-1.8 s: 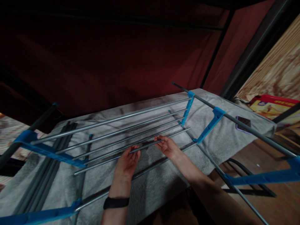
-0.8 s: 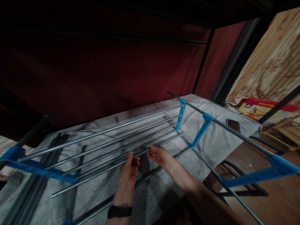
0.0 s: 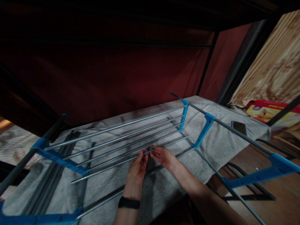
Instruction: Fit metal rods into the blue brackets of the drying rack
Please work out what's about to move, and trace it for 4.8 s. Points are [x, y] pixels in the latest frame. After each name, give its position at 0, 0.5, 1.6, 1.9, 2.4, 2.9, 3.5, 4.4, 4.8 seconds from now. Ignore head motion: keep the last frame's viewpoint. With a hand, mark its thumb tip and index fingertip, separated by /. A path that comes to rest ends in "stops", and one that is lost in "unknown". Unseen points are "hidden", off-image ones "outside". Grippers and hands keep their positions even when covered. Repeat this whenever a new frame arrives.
silver metal rod: [146, 153] [145, 153] [148, 147] [150, 148] [148, 150] [136, 158] [145, 152] [147, 154] [147, 154]
left hand: [142, 154]/[142, 153] [139, 153]/[139, 152] [111, 160]/[117, 155] [90, 171]/[97, 162] [108, 162]/[105, 161] [141, 153]/[140, 152] [137, 154]/[136, 153] [106, 172]/[111, 163] [86, 182]/[94, 171]
right hand: [154, 148]/[154, 148] [156, 145]/[156, 146] [166, 141]/[166, 138] [174, 137]/[173, 136] [167, 138]/[167, 139] [152, 148]/[151, 148] [163, 141]/[164, 142] [169, 143]/[169, 140] [169, 142]/[170, 139]

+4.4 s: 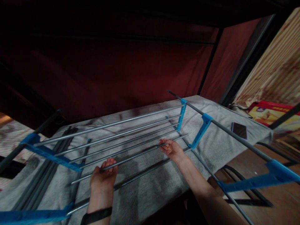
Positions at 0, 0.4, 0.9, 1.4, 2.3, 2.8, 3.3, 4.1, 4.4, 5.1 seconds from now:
silver metal rod: [142, 153] [142, 153] [142, 152] [135, 153] [136, 154] [139, 154] [141, 156] [143, 155] [141, 156] [135, 162]
left hand: [100, 170]/[104, 161] [78, 179]/[87, 169] [72, 181]/[78, 171] [104, 163]/[102, 162] [134, 154]/[134, 154] [114, 161]/[113, 160] [133, 159]/[133, 158] [140, 160]/[144, 153] [141, 158]/[143, 156] [140, 162]/[143, 158]
right hand: [165, 143]/[165, 140] [165, 142]/[166, 139] [165, 141]/[165, 139] [158, 140]/[160, 141] [151, 145]/[152, 146] [156, 146]/[160, 145] [156, 146]/[162, 150] [160, 144]/[162, 148] [156, 143]/[157, 144] [159, 147]/[160, 147]

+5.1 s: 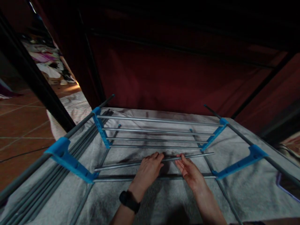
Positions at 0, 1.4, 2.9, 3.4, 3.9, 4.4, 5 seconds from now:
silver metal rod: [156, 161] [169, 156] [156, 161] [154, 159] [152, 158] [155, 162] [155, 161]
left hand: [161, 164]/[164, 161] [142, 155]/[145, 155] [161, 163]/[163, 162] [161, 161]/[161, 160] [160, 160]/[161, 160] [163, 163]/[164, 164] [164, 163]/[165, 161]
right hand: [183, 157]/[183, 157] [192, 154]/[194, 155] [182, 155]/[183, 153] [183, 153]/[185, 151] [177, 153]/[179, 153] [180, 156]/[182, 156] [178, 156]/[179, 155]

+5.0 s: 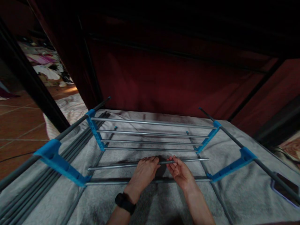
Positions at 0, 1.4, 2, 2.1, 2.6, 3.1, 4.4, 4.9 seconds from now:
silver metal rod: [149, 164] [147, 163] [152, 162] [154, 161] [158, 158] [155, 158] [165, 159] [162, 162]
left hand: [158, 165]/[159, 164] [156, 165]/[159, 163] [152, 164]/[154, 161] [153, 163]/[154, 161] [151, 162]/[153, 157] [146, 162]/[148, 160] [132, 149]/[132, 150] [130, 152]/[129, 155]
right hand: [173, 158]/[174, 157] [170, 158]/[172, 159] [175, 157]/[176, 159] [176, 156]/[177, 157] [180, 156]/[181, 157] [177, 156]/[178, 156] [185, 159]/[188, 159] [185, 158]/[188, 158]

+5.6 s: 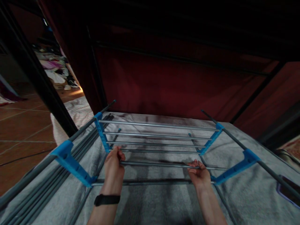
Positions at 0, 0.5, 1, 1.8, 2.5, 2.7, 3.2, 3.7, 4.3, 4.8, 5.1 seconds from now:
silver metal rod: [164, 165] [160, 165] [155, 162] [159, 158] [163, 157] [165, 157] [163, 157] [165, 157] [164, 163] [159, 168] [159, 170]
left hand: [118, 147]/[120, 150] [126, 151]/[124, 152] [144, 154]/[144, 155] unknown
right hand: [195, 163]/[197, 162] [187, 161]/[190, 163] [176, 159]/[179, 157] [176, 156]/[177, 161] [182, 159]/[185, 160] [181, 157]/[183, 159] [182, 156]/[184, 158] [186, 156]/[188, 158] [185, 157]/[187, 158] [189, 158]/[190, 157] [186, 158]/[187, 158]

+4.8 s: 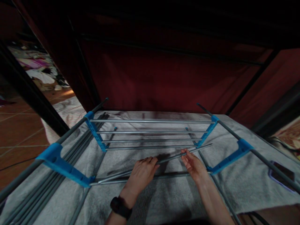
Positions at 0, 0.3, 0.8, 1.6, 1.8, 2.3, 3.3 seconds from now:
silver metal rod: [157, 163] [157, 165] [159, 164] [148, 177] [146, 179] [147, 180] [165, 174]
left hand: [157, 165]/[158, 164] [159, 168]/[162, 164] [154, 168]/[155, 163] [159, 178]/[163, 171] [159, 182]/[167, 172] [163, 182]/[169, 174] [172, 177]/[171, 171]
right hand: [186, 151]/[186, 150] [183, 152]/[184, 152] [186, 152]/[186, 151] [190, 159]/[191, 158] [192, 163]/[193, 160] [194, 165]/[195, 164] [203, 163]/[202, 162]

